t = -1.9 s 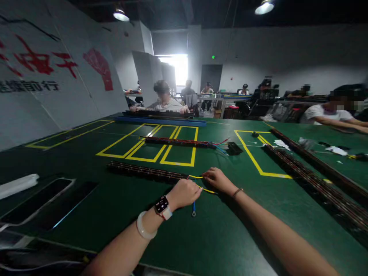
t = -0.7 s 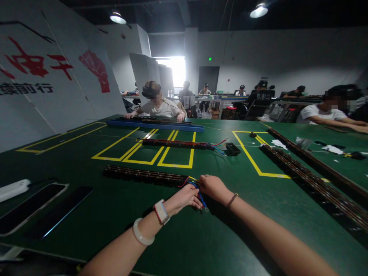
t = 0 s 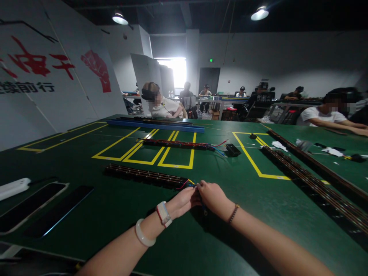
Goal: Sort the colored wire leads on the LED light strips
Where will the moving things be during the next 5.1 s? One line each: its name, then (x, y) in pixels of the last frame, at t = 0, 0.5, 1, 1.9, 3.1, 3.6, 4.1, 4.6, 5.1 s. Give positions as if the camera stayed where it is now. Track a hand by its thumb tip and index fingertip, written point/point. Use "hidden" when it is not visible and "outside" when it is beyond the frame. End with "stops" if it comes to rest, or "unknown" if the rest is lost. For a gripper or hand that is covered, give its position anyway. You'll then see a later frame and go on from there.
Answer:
left hand: (200, 187)/(203, 191) (199, 185)/(203, 188) (197, 185)/(198, 193) (198, 184)/(206, 189) (199, 187)/(203, 187) (199, 187)/(206, 189) (197, 185)/(199, 193) (196, 184)/(189, 193) (187, 176)/(187, 180)
right hand: (202, 192)/(199, 190) (203, 192)/(201, 193) (207, 180)/(210, 178) (203, 191)/(196, 188) (192, 176)/(188, 174) (174, 178)/(174, 178) (201, 181)/(199, 177) (203, 181)/(201, 181) (202, 181)/(200, 181)

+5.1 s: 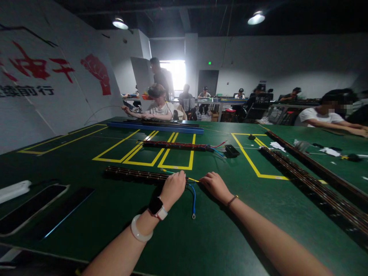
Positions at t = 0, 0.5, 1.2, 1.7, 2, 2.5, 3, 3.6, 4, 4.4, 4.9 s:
bunch of colored wire leads: (193, 186) (197, 189) (196, 189) (195, 186) (194, 186) (194, 188) (194, 192) (195, 192) stops
left hand: (187, 176)/(186, 181) (203, 197)/(207, 196) (196, 187)/(195, 194) (198, 187)/(200, 189) (198, 185)/(201, 189) (197, 186)/(200, 190) (198, 184)/(197, 192) (197, 185)/(196, 190) (192, 181)/(200, 189) (198, 192)/(201, 193) (198, 189)/(201, 193)
right hand: (202, 182)/(200, 182) (202, 182)/(203, 184) (199, 192)/(201, 190) (201, 189)/(200, 188) (199, 193)/(196, 190) (201, 195)/(196, 194) (208, 180)/(212, 180) (199, 193)/(194, 194) (196, 184)/(192, 184) (176, 178)/(176, 179) (172, 180)/(172, 177)

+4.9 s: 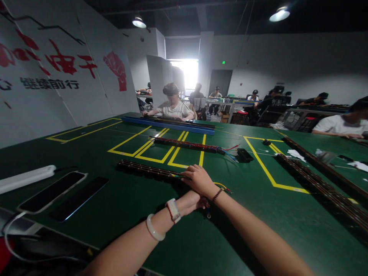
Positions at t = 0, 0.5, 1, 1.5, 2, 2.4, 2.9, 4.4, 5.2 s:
bunch of colored wire leads: (207, 196) (201, 188) (202, 190) (205, 192) (204, 192) (207, 192) (204, 190) (206, 194) (207, 196)
left hand: (208, 191)/(211, 196) (206, 192)/(202, 202) (195, 177)/(192, 179) (207, 191)/(213, 186) (209, 194)/(203, 198) (208, 189)/(206, 197) (208, 186)/(208, 194) (206, 187)/(208, 191) unknown
right hand: (182, 179)/(182, 176) (212, 186)/(209, 184) (212, 185)/(211, 185) (212, 186)/(210, 185) (208, 196)/(209, 188) (212, 190)/(210, 189) (209, 196)/(206, 195) (210, 198)/(204, 197) (185, 180)/(188, 181)

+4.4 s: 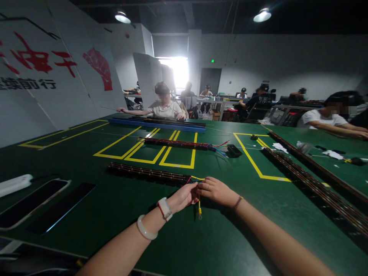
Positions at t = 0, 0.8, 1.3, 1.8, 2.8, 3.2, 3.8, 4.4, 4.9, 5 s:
right hand: (201, 194)/(196, 194) (177, 179)/(179, 180) (177, 177)/(180, 179) (190, 177)/(189, 172) (206, 182)/(203, 181) (206, 183)/(203, 181) (200, 193)/(201, 184) (206, 185)/(204, 186) (201, 190)/(199, 194) (202, 189)/(199, 192)

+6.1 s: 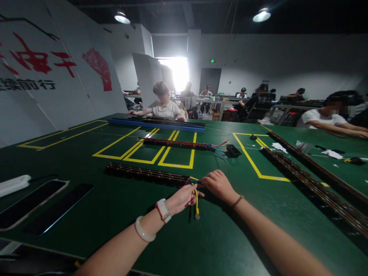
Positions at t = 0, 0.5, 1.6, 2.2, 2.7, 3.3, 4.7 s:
left hand: (198, 185)/(201, 190) (195, 183)/(200, 190) (198, 189)/(201, 193) (197, 186)/(197, 199) (195, 184)/(190, 191) (188, 179)/(187, 179) (198, 189)/(197, 195)
right hand: (204, 184)/(203, 183) (199, 189)/(194, 187) (178, 180)/(176, 177) (202, 183)/(200, 182) (202, 183)/(199, 183) (202, 183)/(199, 183) (198, 190)/(200, 188)

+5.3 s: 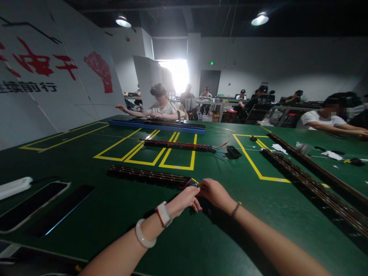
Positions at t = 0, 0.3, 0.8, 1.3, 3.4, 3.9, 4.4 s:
bunch of colored wire leads: (196, 187) (195, 188) (197, 193) (197, 192) (200, 196) stops
right hand: (200, 190)/(202, 191) (201, 194)/(199, 194) (203, 193)/(206, 193) (205, 183)/(208, 184) (178, 182)/(180, 183) (178, 180)/(181, 182) (189, 180)/(187, 175)

